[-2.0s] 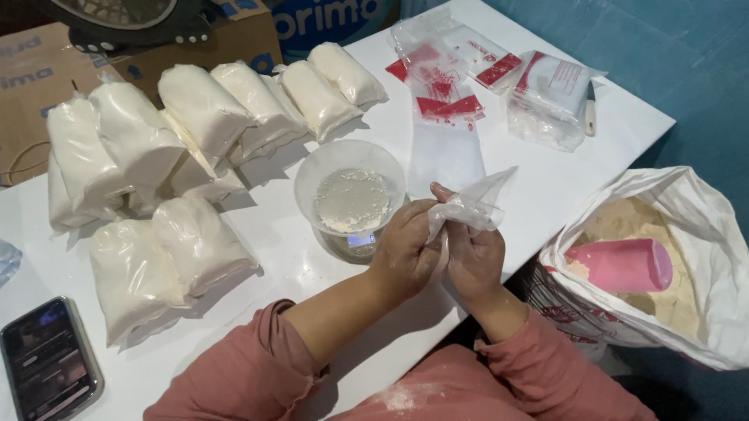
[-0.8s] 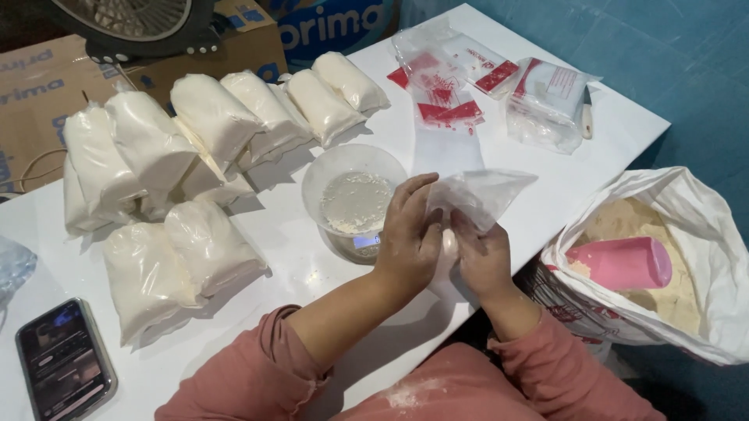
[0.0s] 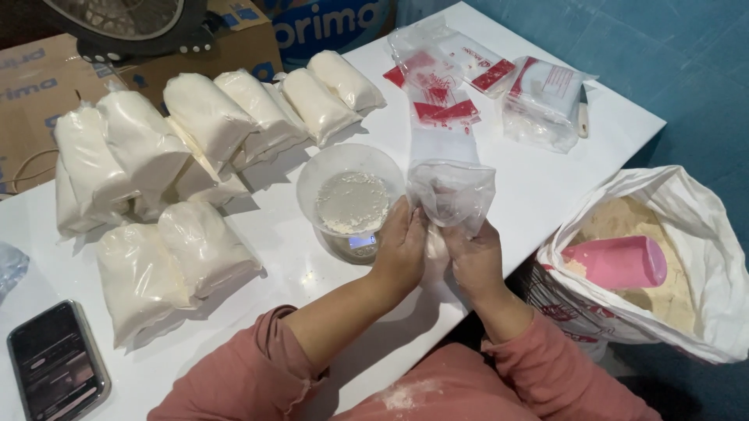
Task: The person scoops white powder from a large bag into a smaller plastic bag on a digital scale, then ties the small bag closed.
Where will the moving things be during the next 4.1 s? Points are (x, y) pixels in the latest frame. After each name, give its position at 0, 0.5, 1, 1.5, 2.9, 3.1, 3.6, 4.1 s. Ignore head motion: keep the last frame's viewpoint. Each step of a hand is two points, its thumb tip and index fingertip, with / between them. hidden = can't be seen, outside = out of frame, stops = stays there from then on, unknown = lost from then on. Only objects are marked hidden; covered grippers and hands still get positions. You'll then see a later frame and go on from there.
left hand: (414, 213)/(431, 196) (418, 216)/(432, 200) (422, 207)/(432, 189) (427, 209)/(430, 181) (414, 221)/(411, 182) (412, 220)/(407, 186) (422, 224)/(414, 189) (421, 210)/(432, 204)
right hand: (438, 211)/(438, 211) (472, 215)/(452, 215) (457, 203)/(455, 184) (434, 209)/(446, 194) (439, 233)/(439, 211) (434, 225)/(437, 206) (484, 215)/(448, 207) (464, 201)/(442, 210)

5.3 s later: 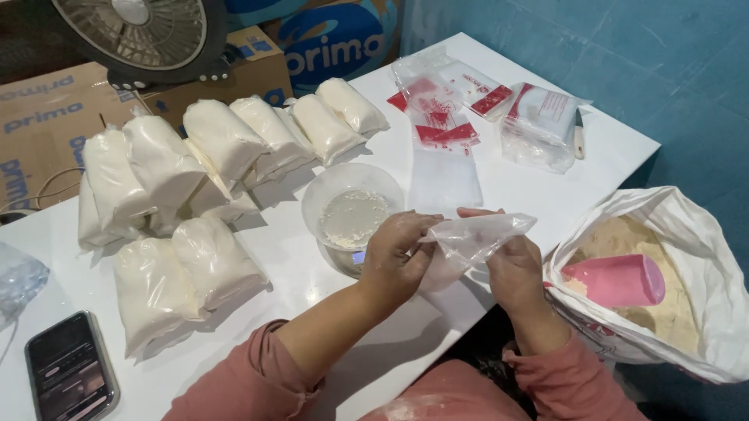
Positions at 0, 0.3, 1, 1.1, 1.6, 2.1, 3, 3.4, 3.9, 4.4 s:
small clear plastic bag of white powder: (451, 255) (450, 258) (451, 257) (453, 262) (456, 261) (458, 264) (468, 277) (460, 282) (456, 269) (451, 267)
left hand: (436, 235)/(441, 228) (436, 236)/(452, 220) (475, 276)/(475, 232) (494, 265)/(490, 225) (476, 260)/(480, 267) (468, 262)/(479, 267) (461, 266)/(493, 243) (463, 281)/(475, 204) (462, 296)/(462, 264) (475, 266)/(477, 258)
right hand: (463, 233)/(465, 219) (442, 248)/(453, 220) (450, 217)/(426, 221) (449, 215)/(422, 229) (551, 213)/(530, 180) (504, 246)/(465, 222) (431, 317)/(449, 257) (426, 271)/(426, 224) (456, 238)/(422, 204) (468, 215)/(410, 215)

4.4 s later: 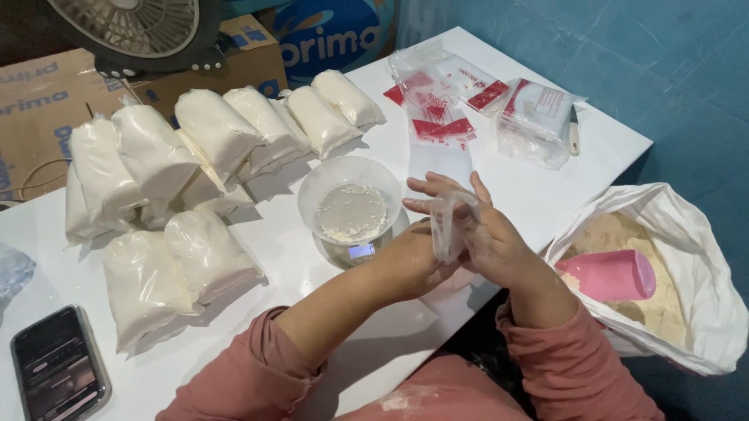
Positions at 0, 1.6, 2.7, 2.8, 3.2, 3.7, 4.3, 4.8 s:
small clear plastic bag of white powder: (449, 260) (430, 267) (450, 247) (452, 245) (444, 250) (422, 230) (439, 246) (436, 278)
left hand: (472, 258)/(474, 251) (434, 226)/(468, 215) (424, 216)/(440, 187) (426, 219)/(438, 185) (423, 218)/(441, 189) (387, 181)/(410, 177) (411, 209)/(427, 186) (435, 225)/(436, 226)
right hand: (468, 207)/(408, 208) (439, 276)/(438, 268) (465, 306)/(466, 226) (494, 298)/(455, 240) (504, 244)/(419, 268) (462, 278)/(482, 216) (495, 272)/(433, 241) (472, 241)/(403, 281)

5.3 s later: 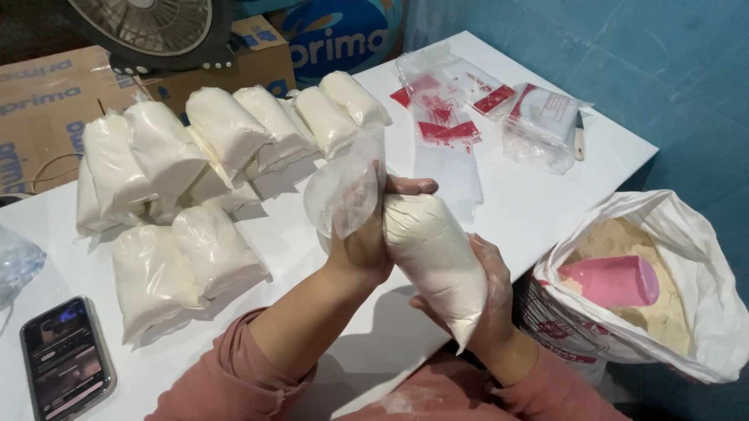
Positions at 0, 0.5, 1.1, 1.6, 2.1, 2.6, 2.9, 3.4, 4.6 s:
small clear plastic bag of white powder: (431, 253) (441, 257) (429, 253) (428, 241) (453, 279) (436, 263) (440, 284) (431, 264) (439, 284)
left hand: (376, 161)/(427, 186) (404, 212)/(437, 205) (376, 172)/(428, 195) (392, 195)/(414, 199) (449, 232)/(460, 229) (436, 226)/(424, 241) (455, 228)/(462, 247) (446, 236)/(437, 243) (475, 279)/(474, 276)
right hand: (415, 307)/(474, 238) (510, 261)/(419, 294) (485, 244)/(431, 246) (448, 287)/(410, 288) (490, 249)/(427, 277) (408, 309)/(452, 234) (448, 337)/(430, 271) (400, 304)/(447, 239) (452, 235)/(433, 259)

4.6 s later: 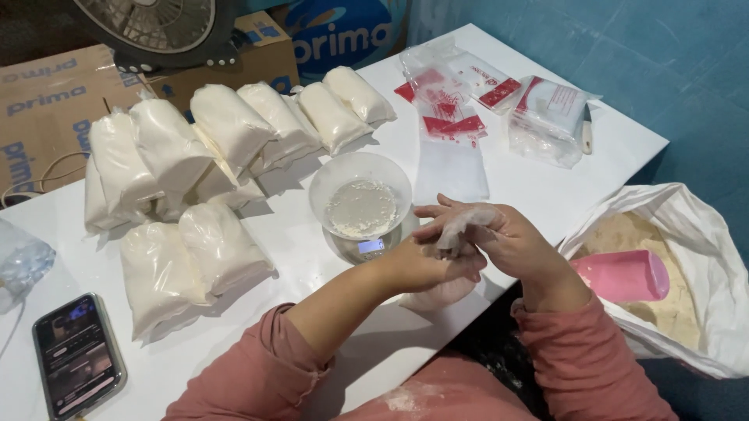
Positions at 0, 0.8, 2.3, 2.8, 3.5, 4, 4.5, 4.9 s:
small clear plastic bag of white powder: (445, 275) (448, 270) (448, 278) (450, 279) (441, 283) (461, 277) (452, 277) (455, 282)
left hand: (481, 270)/(480, 267) (458, 225)/(471, 248) (480, 255)/(468, 266) (474, 247)/(470, 249) (460, 235)/(469, 236) (480, 266)/(480, 246) (461, 240)/(469, 252) (469, 249)/(453, 251)
right hand: (458, 225)/(439, 250) (493, 180)/(481, 177) (462, 246)/(447, 220) (506, 204)/(485, 230) (472, 256)/(479, 274) (474, 249)/(484, 277) (469, 252)/(478, 236) (471, 262)/(483, 257)

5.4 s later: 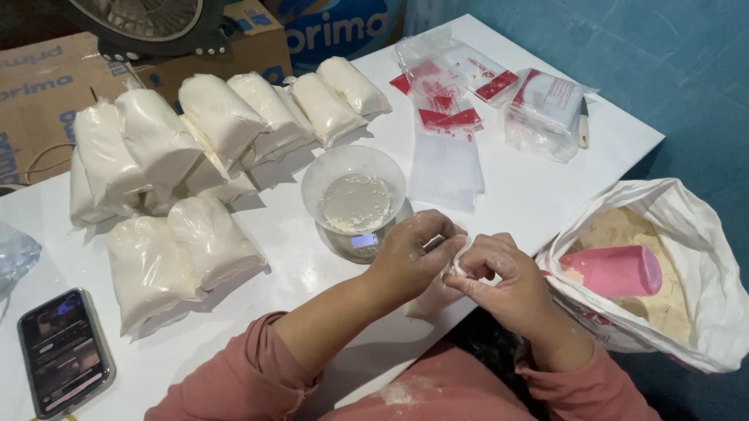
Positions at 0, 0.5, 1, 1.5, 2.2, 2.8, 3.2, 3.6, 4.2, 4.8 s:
left hand: (458, 240)/(453, 242) (443, 270)/(441, 273) (448, 253)/(447, 254) (446, 271)/(441, 271) (441, 264)/(452, 261) (447, 257)/(451, 250) (450, 263)/(462, 240) (458, 256)/(463, 193) (447, 253)/(440, 187) (448, 253)/(442, 188)
right hand: (443, 283)/(462, 281) (449, 277)/(453, 282) (448, 282)/(446, 279) (461, 275)/(454, 277) (459, 266)/(457, 264) (458, 266)/(462, 257) (455, 262)/(459, 256) (456, 260)/(457, 254) stops

